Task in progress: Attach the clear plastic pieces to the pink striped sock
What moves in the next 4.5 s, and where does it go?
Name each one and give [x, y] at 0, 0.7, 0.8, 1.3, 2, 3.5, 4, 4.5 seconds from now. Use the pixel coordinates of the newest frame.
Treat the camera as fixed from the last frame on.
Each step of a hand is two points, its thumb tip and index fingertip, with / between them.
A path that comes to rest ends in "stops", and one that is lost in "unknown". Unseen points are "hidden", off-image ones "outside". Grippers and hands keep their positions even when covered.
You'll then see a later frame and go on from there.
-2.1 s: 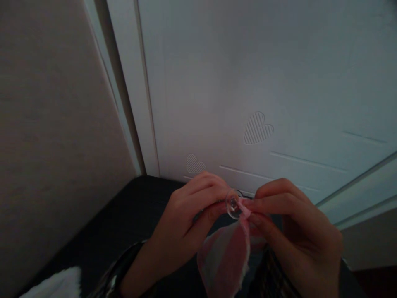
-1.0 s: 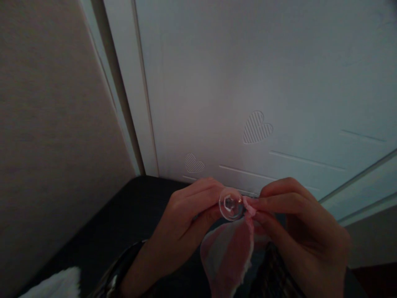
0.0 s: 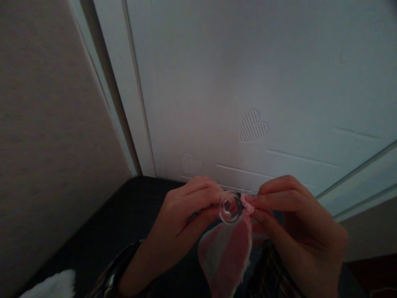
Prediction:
small clear stemmed glass: [231, 207] [212, 195] [217, 195] [202, 188] [198, 190] [216, 206] [219, 205] [222, 207]
pink and white striped cloth: [228, 254] [225, 253] [226, 252] [224, 253] [220, 256] [222, 257] [224, 266] [227, 258]
left hand: [229, 211]/[237, 217] [212, 196]/[224, 215] [215, 198]/[227, 213] [210, 182]/[209, 186] [206, 178]/[207, 179] [222, 206]/[214, 205] [225, 203]/[215, 204] [233, 209]/[224, 210]
right hand: [251, 210]/[248, 205] [252, 211]/[249, 207] [251, 212]/[249, 208] [255, 207]/[250, 206] [254, 208]/[250, 207] [250, 210]/[249, 210] [247, 209]/[243, 208] [246, 211]/[241, 212]

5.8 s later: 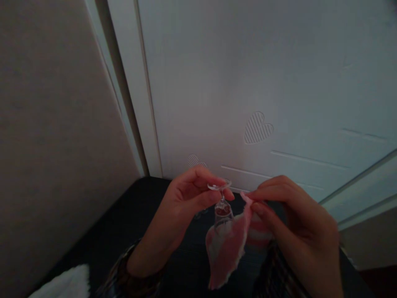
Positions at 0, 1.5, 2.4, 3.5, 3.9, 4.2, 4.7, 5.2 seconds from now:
small clear stemmed glass: [222, 205] [232, 198] [234, 206] [234, 206] [235, 206] [236, 206] [234, 205] [236, 209]
pink and white striped cloth: [230, 243] [230, 250] [242, 254] [240, 252] [241, 253] stops
left hand: [225, 192]/[224, 189] [224, 192]/[222, 184] [230, 213]/[236, 205] [234, 210]/[232, 203] [237, 218]/[238, 202] [239, 217]/[239, 203] [241, 217]/[235, 205] [239, 207]/[235, 220]
right hand: [254, 206]/[250, 204] [258, 200]/[255, 202] [258, 200]/[257, 203] [261, 201]/[259, 200] [261, 200]/[260, 200] [259, 201]/[259, 204] [259, 203]/[258, 204] [259, 204]/[257, 204]

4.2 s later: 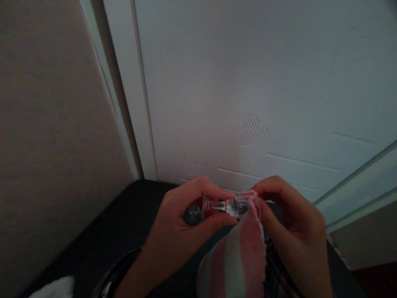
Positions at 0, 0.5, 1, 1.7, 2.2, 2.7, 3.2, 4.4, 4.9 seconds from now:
pink and white striped cloth: [236, 255] [236, 254] [237, 253] [233, 257] [236, 256] [232, 259] [233, 259] [234, 256] [233, 264]
left hand: [233, 217]/[233, 203] [234, 217]/[229, 205] [233, 207]/[230, 221] [229, 213]/[227, 212] [236, 216]/[230, 202] [231, 216]/[224, 215] [240, 228]/[231, 203] [241, 228]/[237, 207] [233, 220]/[231, 228]
right hand: [252, 201]/[252, 204] [253, 203]/[252, 203] [252, 204]/[250, 204] [251, 203]/[250, 205] [252, 205]/[250, 205] [251, 205]/[250, 206] [254, 209]/[251, 208] [254, 205]/[252, 205] [254, 209]/[252, 208]

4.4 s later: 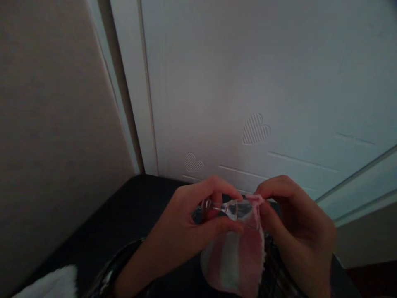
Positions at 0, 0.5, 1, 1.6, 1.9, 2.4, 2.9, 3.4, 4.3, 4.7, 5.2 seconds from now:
pink and white striped cloth: [237, 252] [236, 260] [235, 256] [236, 253] [240, 254] [239, 255] [238, 254] [237, 251] [239, 242] [232, 250] [234, 237]
left hand: [244, 226]/[241, 205] [236, 217]/[234, 225] [236, 224]/[235, 202] [245, 222]/[238, 196] [242, 225]/[240, 203] [241, 222]/[243, 211] [243, 219]/[241, 200] [238, 208]/[238, 195] [260, 247]/[242, 201] [243, 218]/[241, 207] [255, 230]/[237, 209]
right hand: [258, 203]/[256, 203] [258, 207]/[257, 206] [255, 202]/[254, 202] [255, 202]/[253, 202] [256, 200]/[255, 201] [256, 199]/[254, 200] [253, 198]/[252, 200] [250, 196]/[247, 197] [249, 197]/[247, 198] [248, 198]/[247, 200] [246, 197]/[246, 202]

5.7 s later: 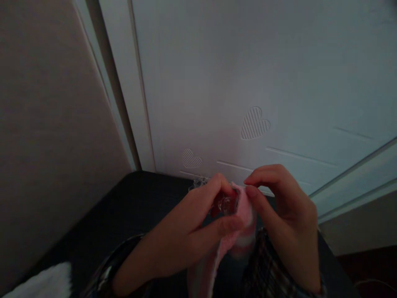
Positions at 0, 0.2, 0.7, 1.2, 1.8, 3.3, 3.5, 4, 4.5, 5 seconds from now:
small clear stemmed glass: [223, 204] [221, 199] [221, 193] [223, 189] [209, 187] [212, 194] [214, 196] [212, 194] [207, 191] [209, 188]
pink and white striped cloth: [227, 237] [226, 233] [227, 219] [223, 215] [214, 216] [217, 226] [222, 221] [221, 216] [220, 211] [224, 204]
left hand: [245, 218]/[239, 208] [242, 211]/[235, 199] [238, 201]/[238, 172] [236, 196]/[236, 190] [227, 187]/[232, 183] [230, 197]/[221, 161] [231, 201]/[221, 159] [231, 200]/[222, 159] [228, 193]/[228, 161] [227, 192]/[226, 179]
right hand: [253, 188]/[250, 188] [249, 194]/[243, 189] [242, 198]/[231, 181] [239, 202]/[233, 180] [228, 211]/[217, 179] [222, 213]/[223, 185] [217, 218]/[223, 186] [220, 217]/[221, 187] [215, 209]/[216, 178] [222, 201]/[227, 179]

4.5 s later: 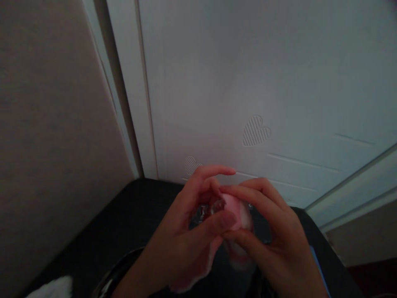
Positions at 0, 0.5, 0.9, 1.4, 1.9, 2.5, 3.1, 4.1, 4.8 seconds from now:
small clear stemmed glass: [215, 207] [216, 203] [223, 203] [220, 201] [218, 201] [220, 201] [223, 201] [229, 200] [228, 200]
pink and white striped cloth: [228, 228] [231, 219] [235, 226] [241, 226] [238, 222] [242, 231] [248, 220] [246, 221] [238, 231]
left hand: [235, 209]/[234, 177] [234, 207]/[233, 193] [236, 208]/[235, 196] [230, 207]/[231, 196] [233, 208]/[229, 197] [231, 206]/[232, 193] [234, 204]/[229, 188] [232, 207]/[226, 177] [227, 205]/[226, 198]
right hand: [222, 224]/[223, 193] [228, 214]/[232, 192] [222, 235]/[234, 173] [234, 225]/[226, 208] [235, 220]/[237, 227] [227, 229]/[238, 177] [233, 217]/[232, 194] [253, 200]/[253, 201] [254, 210]/[249, 198]

